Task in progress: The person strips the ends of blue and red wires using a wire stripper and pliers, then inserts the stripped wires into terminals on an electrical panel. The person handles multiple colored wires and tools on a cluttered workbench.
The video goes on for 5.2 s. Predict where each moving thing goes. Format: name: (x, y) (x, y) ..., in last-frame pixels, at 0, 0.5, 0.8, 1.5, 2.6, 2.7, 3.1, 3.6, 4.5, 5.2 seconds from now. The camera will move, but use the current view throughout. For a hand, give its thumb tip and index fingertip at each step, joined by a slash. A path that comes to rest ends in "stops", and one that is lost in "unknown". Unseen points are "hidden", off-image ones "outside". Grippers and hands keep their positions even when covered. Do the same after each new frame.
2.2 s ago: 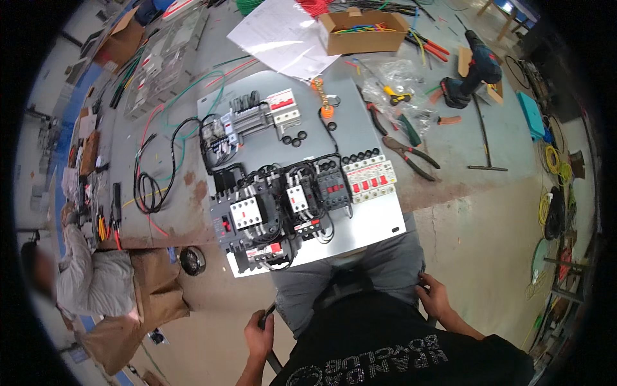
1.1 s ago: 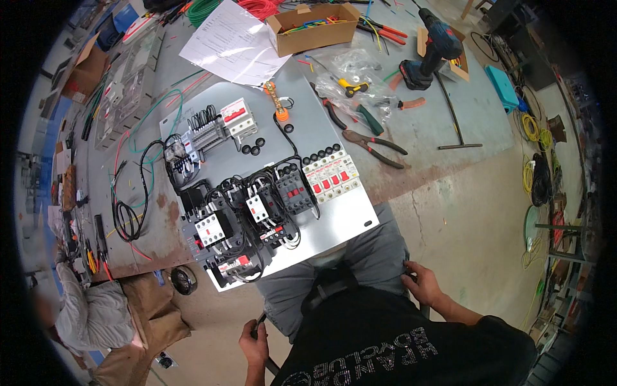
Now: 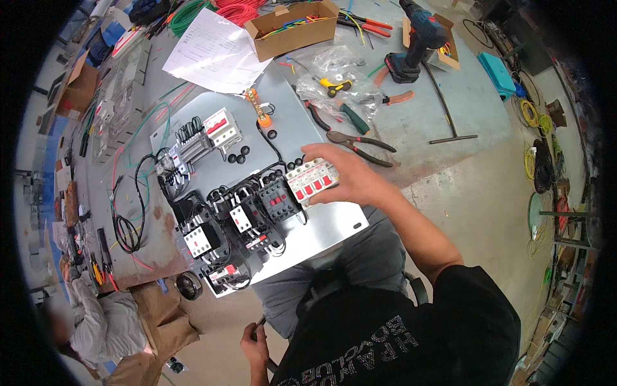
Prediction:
left hand: (260, 328)/(256, 325) (259, 328)/(255, 325) (259, 327)/(255, 325) (257, 324)/(254, 322) (268, 320)/(258, 320) (270, 321)/(260, 322) (273, 319)/(263, 319) (268, 320)/(258, 315) (269, 307)/(266, 306) (271, 310)/(273, 307)
right hand: (318, 202)/(311, 161) (327, 197)/(319, 164) (324, 197)/(320, 165) (323, 195)/(318, 161) (365, 127)/(362, 120) (350, 122)/(348, 113) (336, 118)/(337, 102) (382, 133)/(388, 117) (382, 161)/(391, 149) (428, 206)/(429, 203)

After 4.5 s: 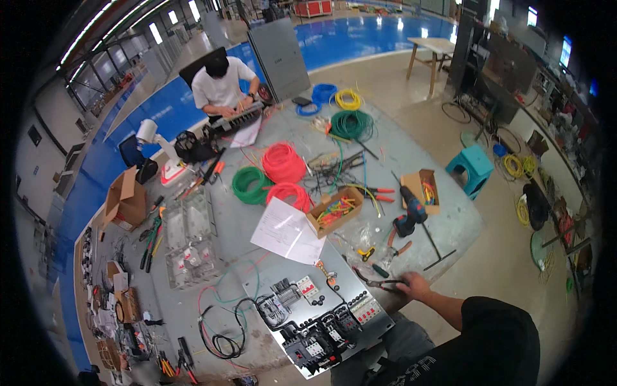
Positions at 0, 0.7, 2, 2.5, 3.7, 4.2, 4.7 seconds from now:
left hand: (337, 382)/(333, 383) (339, 383)/(339, 382) (465, 258)/(458, 261) (481, 258)/(479, 261) (475, 176)/(478, 179) (472, 168)/(473, 173) (473, 170)/(473, 178)
right hand: (398, 287)/(402, 277) (429, 302)/(430, 300) (515, 221)/(514, 221) (496, 179)/(500, 180) (318, 116)/(314, 114) (314, 127)/(311, 127) (312, 108)/(311, 110)

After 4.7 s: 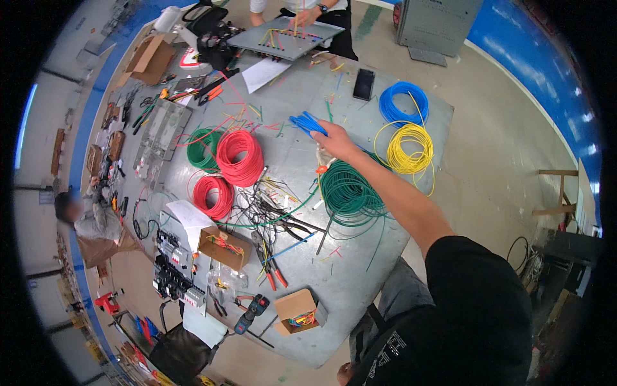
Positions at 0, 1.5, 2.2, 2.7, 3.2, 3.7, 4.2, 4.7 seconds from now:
small coil of blue wire: (309, 124) outside outside (203, 374) (188, 335) (185, 325) stops
left hand: (357, 359)/(354, 357) outside outside (213, 379)/(209, 376) (199, 342)/(197, 341) (197, 335)/(193, 333) stops
right hand: (313, 134)/(317, 131) outside (215, 358)/(216, 356) (201, 318)/(204, 319) (202, 279)/(205, 279) (204, 274)/(207, 274) stops

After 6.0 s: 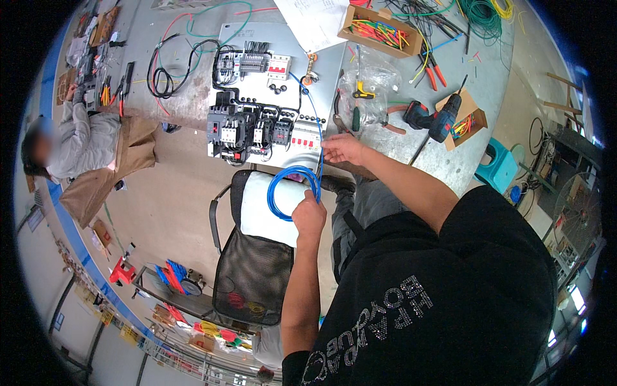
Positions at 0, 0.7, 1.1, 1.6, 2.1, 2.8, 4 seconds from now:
small coil of blue wire: (294, 193) (294, 193) (293, 193) (312, 191) (325, 198) (314, 244) (334, 172)
dark-handled cutting pliers: (343, 130) (343, 130) (343, 130) (343, 130) (343, 130) (343, 130) (375, 173)
left hand: (317, 199)/(311, 199) (317, 199)/(311, 199) (317, 198)/(311, 198) (328, 205)/(310, 188) (336, 230)/(340, 226) (314, 252)/(321, 258) (374, 179)/(375, 188)
right hand: (322, 144)/(323, 147) (323, 155)/(319, 154) (322, 155)/(318, 154) (325, 170)/(322, 171) (341, 229)/(339, 226) (340, 153)/(356, 139) (379, 186)/(377, 169)

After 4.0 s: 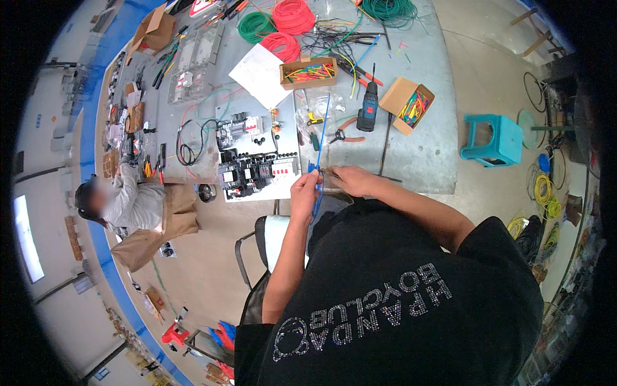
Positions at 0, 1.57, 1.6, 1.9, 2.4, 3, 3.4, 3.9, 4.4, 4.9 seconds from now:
small coil of blue wire: (314, 191) (318, 190) (316, 191) (307, 193) (316, 53) (346, 11) stops
dark-handled cutting pliers: (330, 175) (328, 168) (329, 166) (335, 174) (379, 174) (410, 184) (401, 166) (394, 160) (386, 154) (386, 154)
short straight piece of blue wire: hidden (317, 138) (317, 138) (317, 138) (317, 138) (316, 106) (317, 105) (323, 107) (319, 122) (290, 163)
left hand: (314, 172)/(321, 180) (307, 166)/(312, 174) (305, 165)/(311, 173) (291, 170)/(290, 164) (309, 38)/(303, 28) (321, 106)/(314, 108) (311, 101)/(313, 102) (332, 129)/(334, 125) (315, 190)/(324, 188) (306, 214)/(309, 223)
right hand: (333, 182)/(332, 171) (326, 174)/(336, 171) (326, 172)/(336, 171) (332, 184)/(344, 184) (375, 185)/(383, 184) (404, 194)/(410, 194) (399, 178)/(407, 171) (358, 139)/(355, 131) (343, 94)/(343, 98) (298, 196)/(301, 196)

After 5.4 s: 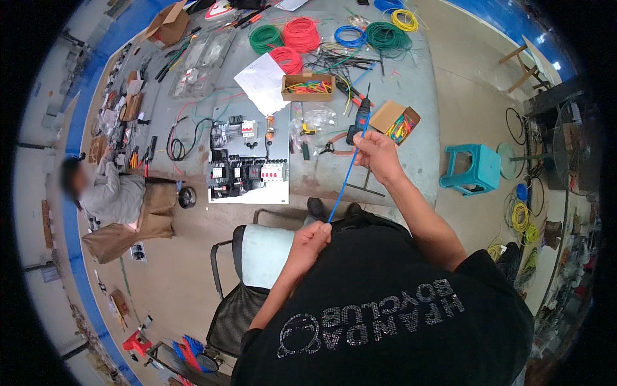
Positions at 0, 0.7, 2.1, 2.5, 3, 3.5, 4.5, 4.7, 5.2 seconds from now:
short straight piece of blue wire: (350, 167) (362, 141) (310, 125) (294, 144) (280, 151) (289, 152) (290, 149) (286, 148) (288, 155)
left hand: (327, 225)/(326, 241) (342, 202)/(349, 212) (299, 192)/(309, 198) (277, 207)/(283, 216) (275, 210)/(283, 220) (286, 206)/(292, 214) (281, 207)/(291, 213) (283, 205)/(293, 213) (287, 208)/(296, 215)
right hand: (356, 137)/(356, 141) (341, 182)/(341, 183) (306, 160)/(299, 168) (308, 141)/(300, 148) (328, 106)/(320, 110) (314, 131)/(312, 132) (316, 117)/(312, 118) (318, 111)/(312, 112) (323, 109)/(316, 114)

